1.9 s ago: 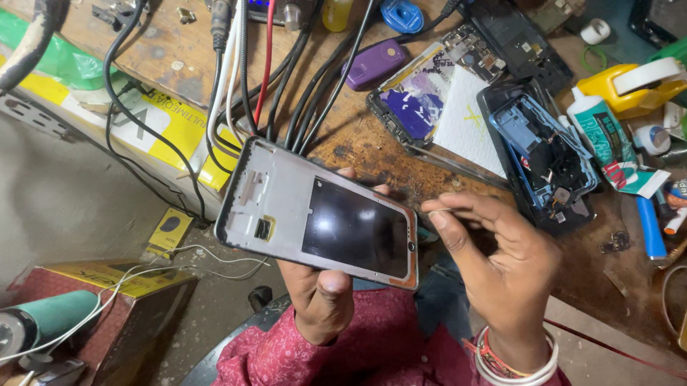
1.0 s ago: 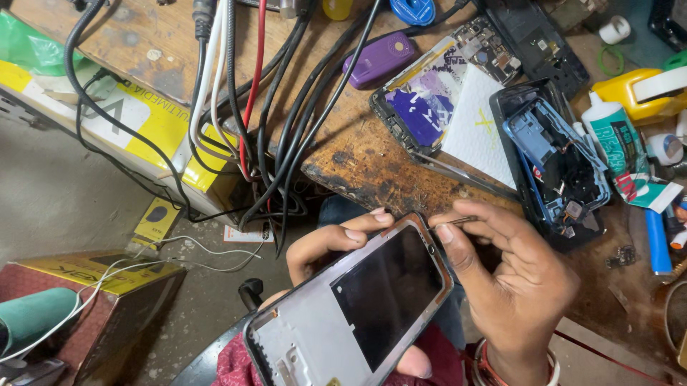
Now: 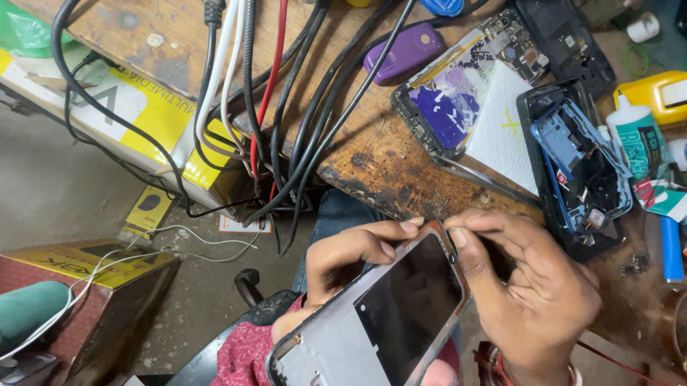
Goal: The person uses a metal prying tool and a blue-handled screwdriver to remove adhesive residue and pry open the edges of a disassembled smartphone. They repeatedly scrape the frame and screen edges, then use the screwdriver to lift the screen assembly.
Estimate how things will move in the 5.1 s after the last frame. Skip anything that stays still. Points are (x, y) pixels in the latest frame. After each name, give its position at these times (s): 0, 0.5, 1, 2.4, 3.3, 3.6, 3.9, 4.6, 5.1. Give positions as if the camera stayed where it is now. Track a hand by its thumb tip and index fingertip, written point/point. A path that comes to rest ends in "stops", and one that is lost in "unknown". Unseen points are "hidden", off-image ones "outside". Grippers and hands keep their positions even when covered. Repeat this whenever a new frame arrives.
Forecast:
smartphone frame with grey and black panel: (370, 316) (369, 316) (379, 320) (343, 164) (350, 169) (355, 172) (353, 170) (356, 172) (345, 170)
thin metal prying blade: (449, 224) (447, 221) (450, 228) (447, 203) (434, 205) (423, 186) (429, 200) (445, 215) (445, 235)
left hand: (463, 366)/(395, 259) (473, 377)/(407, 265) (479, 374)/(407, 293) (373, 199)/(338, 134) (370, 195)/(342, 118) (373, 193)/(344, 128) (372, 191)/(350, 126) (368, 192)/(352, 124) (361, 200)/(337, 115)
right hand: (463, 232)/(479, 206) (459, 231)/(474, 210) (460, 236)/(476, 214) (459, 214)/(470, 203) (445, 209)/(456, 197) (444, 197)/(451, 184) (445, 204)/(454, 192) (462, 223)/(476, 206) (459, 243)/(477, 226)

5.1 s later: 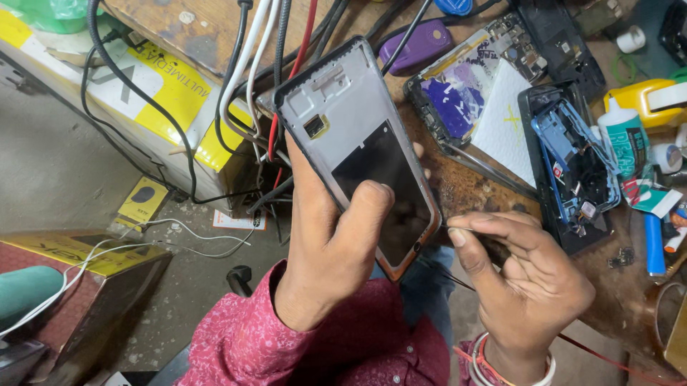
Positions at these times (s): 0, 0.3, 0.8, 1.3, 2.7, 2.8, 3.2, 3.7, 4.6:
smartphone frame with grey and black panel: (357, 155) (356, 157) (354, 163) (361, 159) (370, 156) (371, 158) (372, 158) (369, 159) (375, 158)
thin metal prying blade: (447, 225) (446, 223) (448, 226) (452, 220) (415, 114) (410, 104) (443, 218) (439, 212) (425, 151)
left hand: (373, 184)/(352, 103) (372, 187)/(346, 114) (373, 196)/(340, 118) (378, 196)/(347, 130) (383, 188)/(345, 102) (385, 189)/(351, 103) (386, 193)/(356, 114) (382, 188)/(350, 101) (392, 184)/(352, 102)
right hand: (460, 234)/(477, 216) (460, 235)/(479, 213) (465, 237)/(481, 220) (464, 227)/(482, 213) (426, 120)/(436, 119) (424, 110)/(434, 109) (452, 223)/(465, 215) (449, 217)/(463, 206) (436, 162)/(449, 151)

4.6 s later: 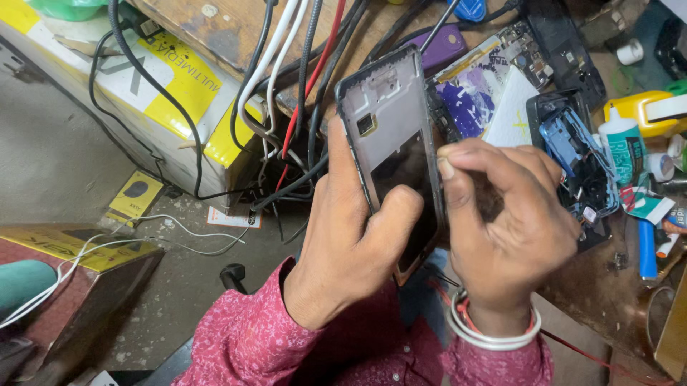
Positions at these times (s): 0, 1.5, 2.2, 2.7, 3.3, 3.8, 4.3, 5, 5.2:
smartphone frame with grey and black panel: (390, 159) (358, 173) (371, 256) (380, 264) (384, 253) (385, 251) (388, 249) (392, 247) (396, 244)
thin metal prying blade: (438, 153) (443, 208) (446, 204) (446, 195) (385, 232) (377, 236) (379, 234) (401, 226) (319, 279)
left hand: (405, 185)/(367, 103) (375, 211)/(408, 161) (419, 291)/(335, 197) (423, 283)/(356, 227) (398, 266)/(361, 224) (407, 271)/(364, 223) (407, 271)/(370, 212) (399, 242)/(373, 211) (405, 266)/(376, 231)
right hand: (448, 164)/(462, 155) (451, 215)/(467, 206) (455, 223)/(470, 213) (452, 214)/(466, 201) (399, 247)/(412, 227) (399, 256)/(413, 237) (395, 253)/(407, 230) (387, 253)/(400, 229) (336, 303)/(347, 284)

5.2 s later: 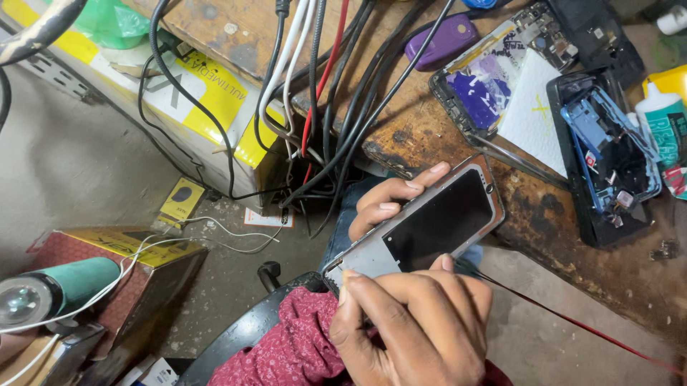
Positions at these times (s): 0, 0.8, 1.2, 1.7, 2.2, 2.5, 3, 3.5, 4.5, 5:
smartphone frame with grey and black panel: (416, 234) (411, 237) (410, 239) (404, 253) (428, 248) (424, 246) (379, 252) (380, 254) (409, 267) (407, 269)
thin metal prying blade: (342, 269) (378, 250) (366, 259) (533, 248) (560, 235) (530, 215) (512, 197) stops
blue-handled screwdriver tool: outside outside outside outside outside outside outside outside (587, 255) (496, 233)
left hand: (426, 255)/(396, 222) (417, 233)/(391, 200) (403, 240)/(391, 201) (330, 214)/(444, 195) (377, 186)/(463, 217) (377, 185)/(458, 221) (336, 200)/(418, 227) (338, 207)/(415, 223) (377, 209)/(445, 243) (390, 213)/(438, 236)
right hand: (358, 291)/(367, 272) (379, 271)/(395, 249) (381, 274)/(395, 258) (532, 259)/(559, 244) (541, 238)/(562, 211) (517, 217)/(536, 198) (512, 232)/(524, 208) (686, 263)/outside (500, 224)/(532, 203) (446, 210)/(467, 190)

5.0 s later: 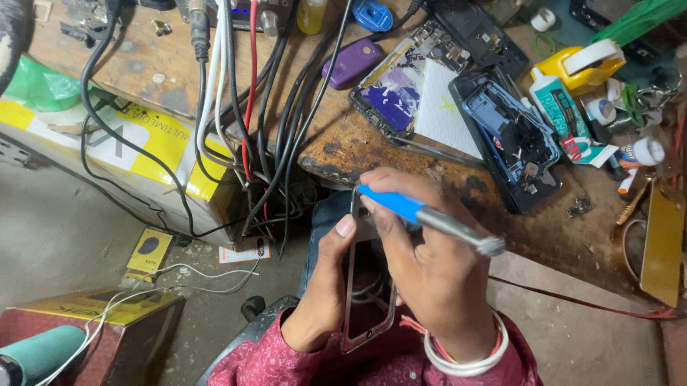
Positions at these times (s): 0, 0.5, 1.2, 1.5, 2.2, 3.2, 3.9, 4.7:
smartphone frame with grey and black panel: (369, 268) (381, 263) (382, 259) (384, 261) (376, 259) (352, 253) (351, 254) (423, 291)
blue-handled screwdriver tool: (424, 216) (489, 172) (479, 210) (475, 289) (596, 351) (474, 385) outside outside
left hand: (342, 219)/(393, 233) (348, 224)/(398, 235) (341, 216)/(400, 219) (343, 216)/(403, 222) (322, 209)/(410, 218) (293, 227)/(380, 206) (279, 214)/(388, 213) (390, 226)/(444, 233)
right hand: (379, 204)/(390, 182) (418, 188)/(430, 167) (418, 209)/(433, 196) (424, 269)/(434, 254) (497, 315)/(503, 294) (421, 350)/(430, 331) outside (413, 372)/(409, 346)

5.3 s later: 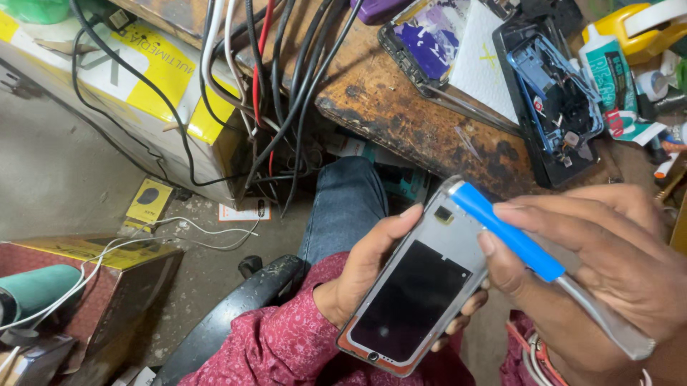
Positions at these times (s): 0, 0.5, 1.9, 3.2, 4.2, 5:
smartphone frame with grey and black panel: (421, 277) (421, 273) (424, 274) (419, 260) (419, 249) (408, 248)
blue-handled screwdriver tool: (552, 270) (564, 309) (645, 289) (394, 347) (451, 381) (502, 374)
left hand: (407, 204)/(467, 270) (403, 215)/(466, 253) (362, 210)/(469, 250) (378, 210)/(458, 242) (371, 190)/(458, 226) (355, 193)/(442, 211)
right hand: (474, 270)/(494, 228) (494, 268)/(534, 233) (600, 326)/(568, 303) (421, 357)/(422, 329) (429, 385)/(444, 357) (471, 336)/(475, 326)

